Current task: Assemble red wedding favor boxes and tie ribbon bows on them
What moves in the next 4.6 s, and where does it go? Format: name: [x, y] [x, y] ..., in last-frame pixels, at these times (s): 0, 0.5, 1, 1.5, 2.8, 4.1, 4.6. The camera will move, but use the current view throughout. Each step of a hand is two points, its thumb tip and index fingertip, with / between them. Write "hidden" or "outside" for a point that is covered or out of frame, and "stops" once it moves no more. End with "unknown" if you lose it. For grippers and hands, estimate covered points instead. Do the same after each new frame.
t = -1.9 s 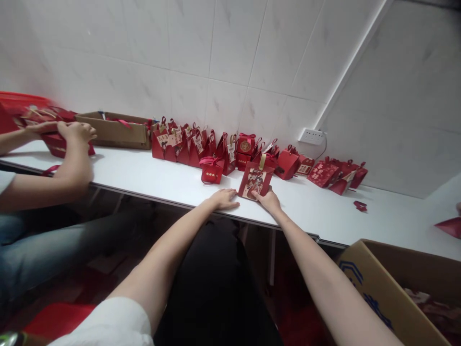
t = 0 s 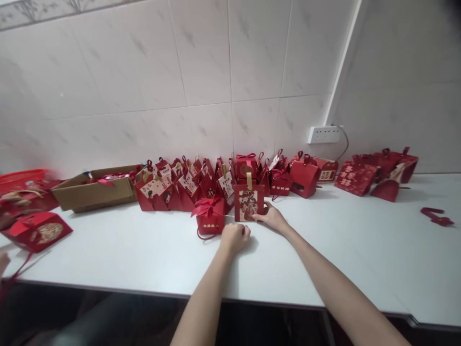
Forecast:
red favor box with traditional couple picture and gold loop: [249, 202] [245, 207] [251, 214] [260, 218] [267, 230] stops
left hand: [245, 228]/[245, 238] [239, 223]/[239, 237] [235, 206]/[233, 206] [253, 194]/[253, 196] [267, 207]/[266, 207] stops
right hand: [253, 217]/[258, 204] [253, 223]/[259, 207] [266, 215]/[267, 200] [264, 204]/[262, 197] [274, 207]/[273, 207] [274, 208]/[274, 203] [273, 208]/[275, 203]

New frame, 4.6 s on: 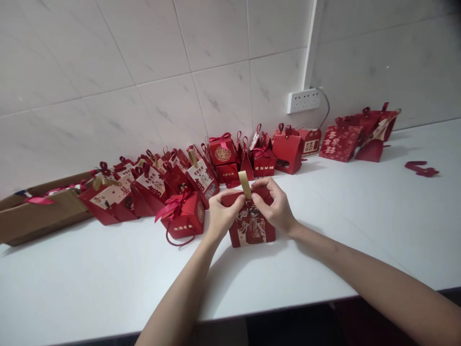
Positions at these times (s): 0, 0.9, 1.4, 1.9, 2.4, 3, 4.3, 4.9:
right hand: [253, 194]/[254, 187] [252, 194]/[253, 191] [252, 194]/[253, 191] [253, 194]/[252, 191] [253, 194]/[252, 191] [253, 194]/[252, 191] [246, 189]/[249, 193] [247, 187]/[251, 194]

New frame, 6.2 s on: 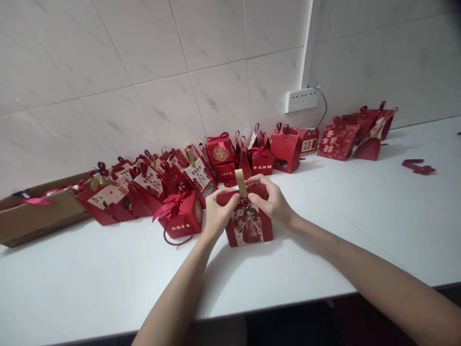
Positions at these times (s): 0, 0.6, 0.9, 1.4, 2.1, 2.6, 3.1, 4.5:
red favor box with traditional couple picture and gold loop: [249, 221] [245, 208] [250, 195] [254, 186] [256, 182] [261, 197] [249, 190] [250, 189]
left hand: [238, 194]/[237, 195] [234, 196]/[240, 191] [226, 190]/[231, 180] [251, 204]/[229, 176] [248, 219]/[234, 189] [262, 228]/[241, 184] [221, 216]/[236, 189] [231, 201]/[233, 194]
right hand: [248, 195]/[247, 186] [250, 185]/[251, 193] [259, 174]/[258, 184] [261, 181]/[248, 187] [281, 157]/[273, 164] unknown

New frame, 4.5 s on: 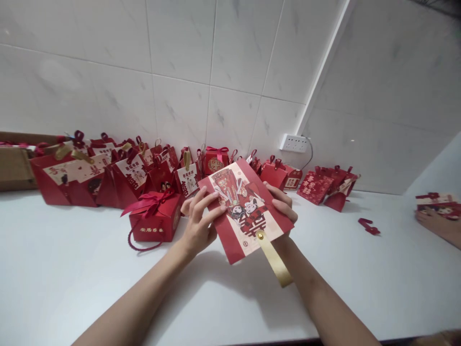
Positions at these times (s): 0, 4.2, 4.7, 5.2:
red favor box with cream flap and gold loop: [188, 181] [188, 181] [185, 186] [201, 189]
left hand: [219, 216]/[225, 209] [256, 241]/[256, 231] [225, 226]/[230, 218] unknown

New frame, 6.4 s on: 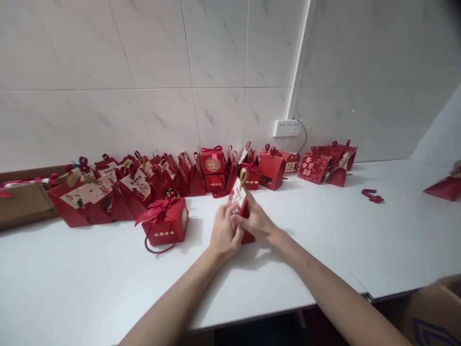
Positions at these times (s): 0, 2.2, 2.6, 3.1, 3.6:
red favor box with cream flap and gold loop: [241, 210] [242, 203] [239, 203] [236, 202] [268, 181]
left hand: [240, 217]/[238, 203] [223, 205]/[219, 186] [234, 210]/[222, 190] [234, 209]/[219, 188] [238, 225]/[241, 221]

